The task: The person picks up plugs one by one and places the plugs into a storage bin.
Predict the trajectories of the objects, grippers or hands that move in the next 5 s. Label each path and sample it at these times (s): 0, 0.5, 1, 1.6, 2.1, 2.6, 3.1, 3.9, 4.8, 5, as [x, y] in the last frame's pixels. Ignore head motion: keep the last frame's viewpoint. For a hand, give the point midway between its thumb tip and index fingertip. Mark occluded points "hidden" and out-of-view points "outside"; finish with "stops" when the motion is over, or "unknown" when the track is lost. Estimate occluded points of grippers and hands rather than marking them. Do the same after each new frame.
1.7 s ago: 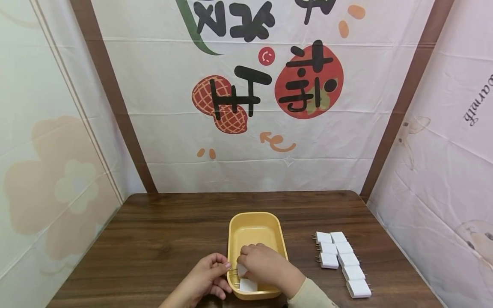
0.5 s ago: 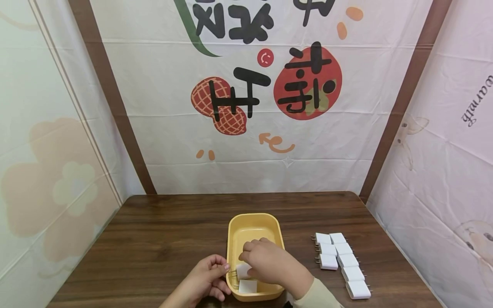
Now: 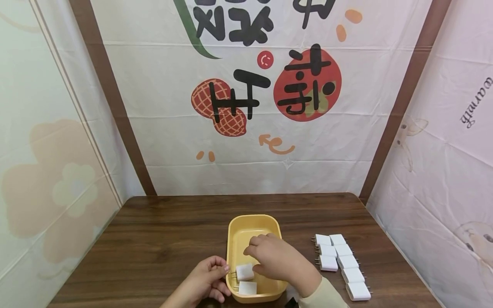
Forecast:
right hand: [240, 261] [249, 251] [259, 244] [268, 237] [276, 235] [283, 233] [287, 235] [289, 236] [295, 240] [298, 239]

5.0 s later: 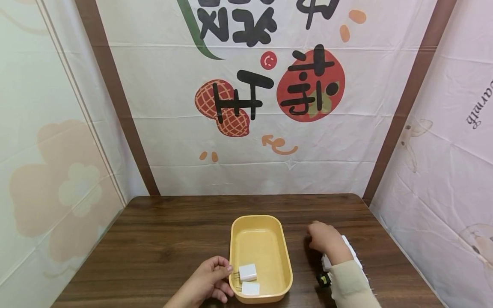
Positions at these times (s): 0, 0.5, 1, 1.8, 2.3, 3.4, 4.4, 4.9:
white plug adapter: [324, 240] [324, 240] [324, 240] [322, 239] [322, 239] [318, 238] [314, 231] [309, 229]
right hand: [301, 240] [305, 240] [309, 240] [312, 238] [310, 239] [306, 236] [301, 231] [297, 228]

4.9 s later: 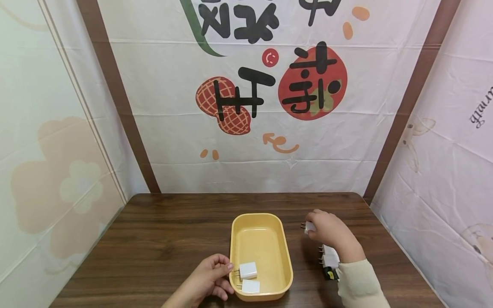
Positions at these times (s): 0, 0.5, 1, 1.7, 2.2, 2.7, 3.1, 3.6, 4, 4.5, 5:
white plug adapter: [310, 228] [304, 226] [295, 228] [281, 233] [272, 237] [264, 241] [259, 245] [253, 250] [250, 254] [248, 257] [246, 259]
right hand: [297, 226] [291, 225] [282, 229] [269, 234] [260, 237] [252, 240] [248, 243] [242, 249] [239, 253] [238, 256] [236, 257]

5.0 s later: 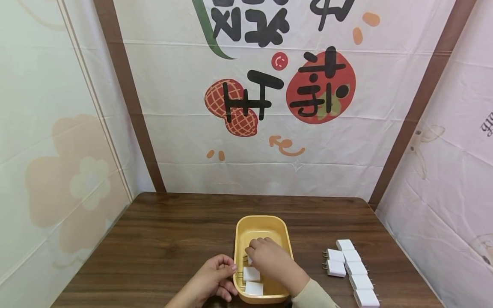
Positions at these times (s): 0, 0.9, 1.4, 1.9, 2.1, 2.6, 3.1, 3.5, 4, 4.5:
right hand: [240, 258] [237, 261] [237, 261] [236, 259] [236, 257] [246, 254] [262, 256] [282, 255] [300, 254] [310, 256]

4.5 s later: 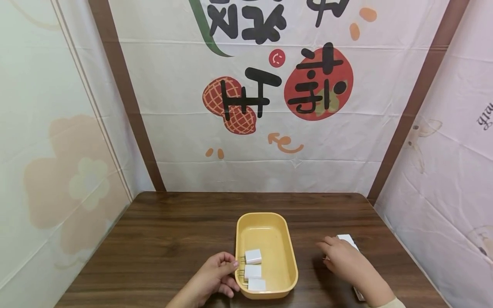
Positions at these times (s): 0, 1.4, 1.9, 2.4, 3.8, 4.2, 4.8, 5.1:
white plug adapter: [335, 250] [335, 250] [329, 251] [329, 251] [328, 251] [326, 248] [318, 246] [315, 243]
right hand: [311, 252] [320, 252] [320, 249] [320, 248] [319, 250] [317, 247] [308, 244] [304, 241]

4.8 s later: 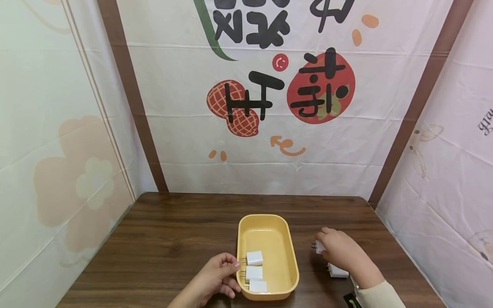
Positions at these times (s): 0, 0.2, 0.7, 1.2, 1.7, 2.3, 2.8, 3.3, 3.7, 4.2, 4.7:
white plug adapter: [320, 247] [317, 244] [308, 243] [297, 243] [290, 244] [280, 244] [275, 245] [271, 245] [267, 245] [262, 246] [260, 246]
right hand: [309, 246] [306, 243] [296, 241] [286, 241] [279, 243] [269, 243] [264, 243] [260, 244] [256, 244] [251, 245] [250, 246]

